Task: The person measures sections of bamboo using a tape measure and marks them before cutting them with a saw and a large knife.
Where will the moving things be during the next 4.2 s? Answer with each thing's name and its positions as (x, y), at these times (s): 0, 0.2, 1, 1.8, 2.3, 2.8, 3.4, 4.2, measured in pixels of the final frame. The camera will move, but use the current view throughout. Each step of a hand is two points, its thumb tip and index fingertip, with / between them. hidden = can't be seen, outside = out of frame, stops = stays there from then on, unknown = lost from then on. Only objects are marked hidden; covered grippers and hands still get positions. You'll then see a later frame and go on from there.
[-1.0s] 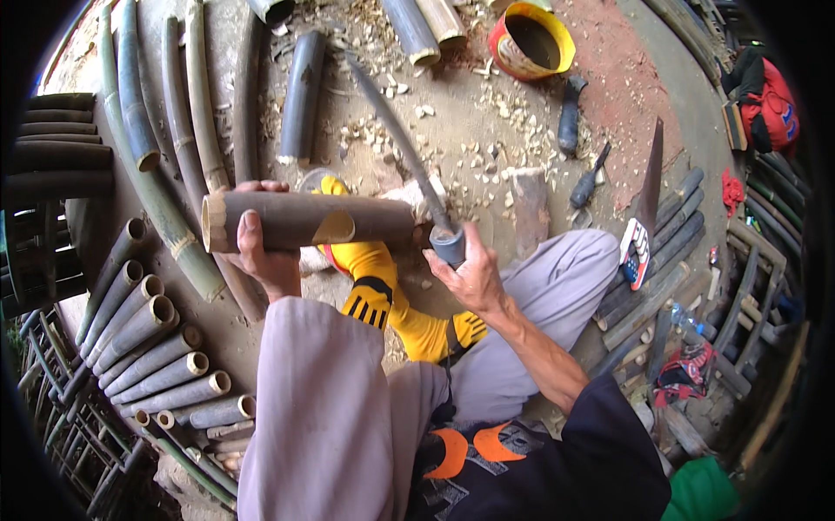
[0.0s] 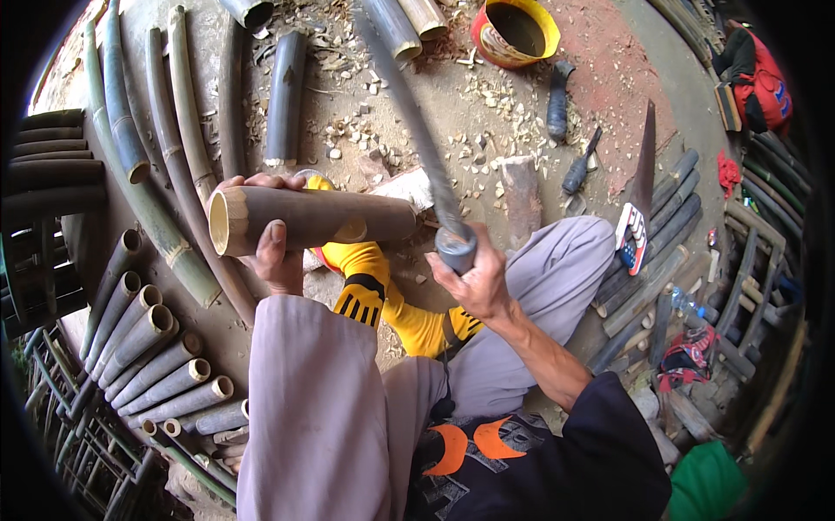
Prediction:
brown bamboo section with side hole: (311, 219) (319, 220) (309, 224) (318, 228) (325, 231) (308, 221) (318, 221) (323, 219)
large knife with gray handle: (417, 134) (404, 176) (463, 131) (446, 133) (485, 135) (451, 129) (421, 204) (491, 134)
left hand: (279, 232)/(236, 177) (285, 237)/(244, 175) (250, 214)/(215, 192) (276, 238)/(232, 191) (295, 251)/(245, 188) (236, 217)/(209, 191) (254, 227)/(227, 187) (271, 251)/(236, 182)

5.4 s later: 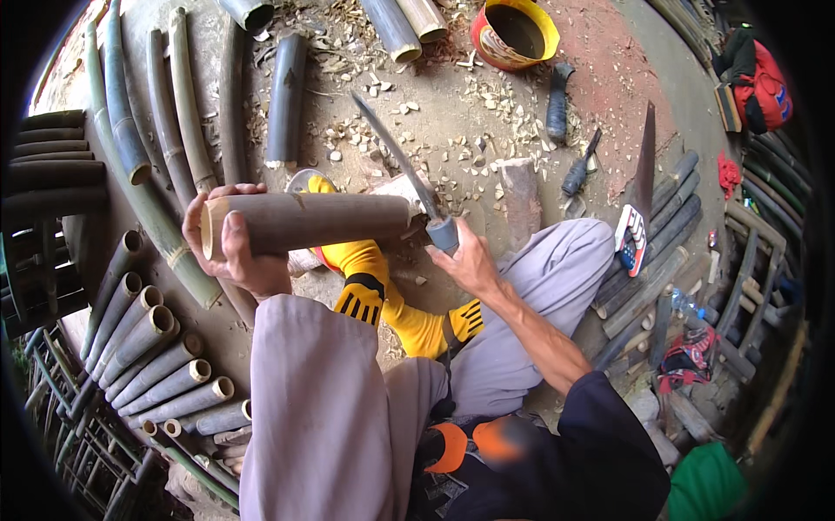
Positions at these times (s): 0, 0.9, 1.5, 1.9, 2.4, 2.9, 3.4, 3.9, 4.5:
brown bamboo section with side hole: (307, 221) (307, 239) (311, 232) (307, 243) (313, 241) (309, 238) (318, 231) (324, 242) (307, 226)
large knife with gray handle: (404, 167) (386, 175) (480, 155) (454, 140) (473, 167) (442, 148) (417, 205) (405, 176) (402, 181)
left hand: (232, 215)/(198, 194) (247, 269)/(205, 208) (232, 223)/(201, 216) (241, 256)/(200, 227) (255, 267)/(206, 225) (230, 253)/(198, 226) (248, 239)/(215, 219) (277, 283)/(241, 240) (205, 255)/(204, 227)

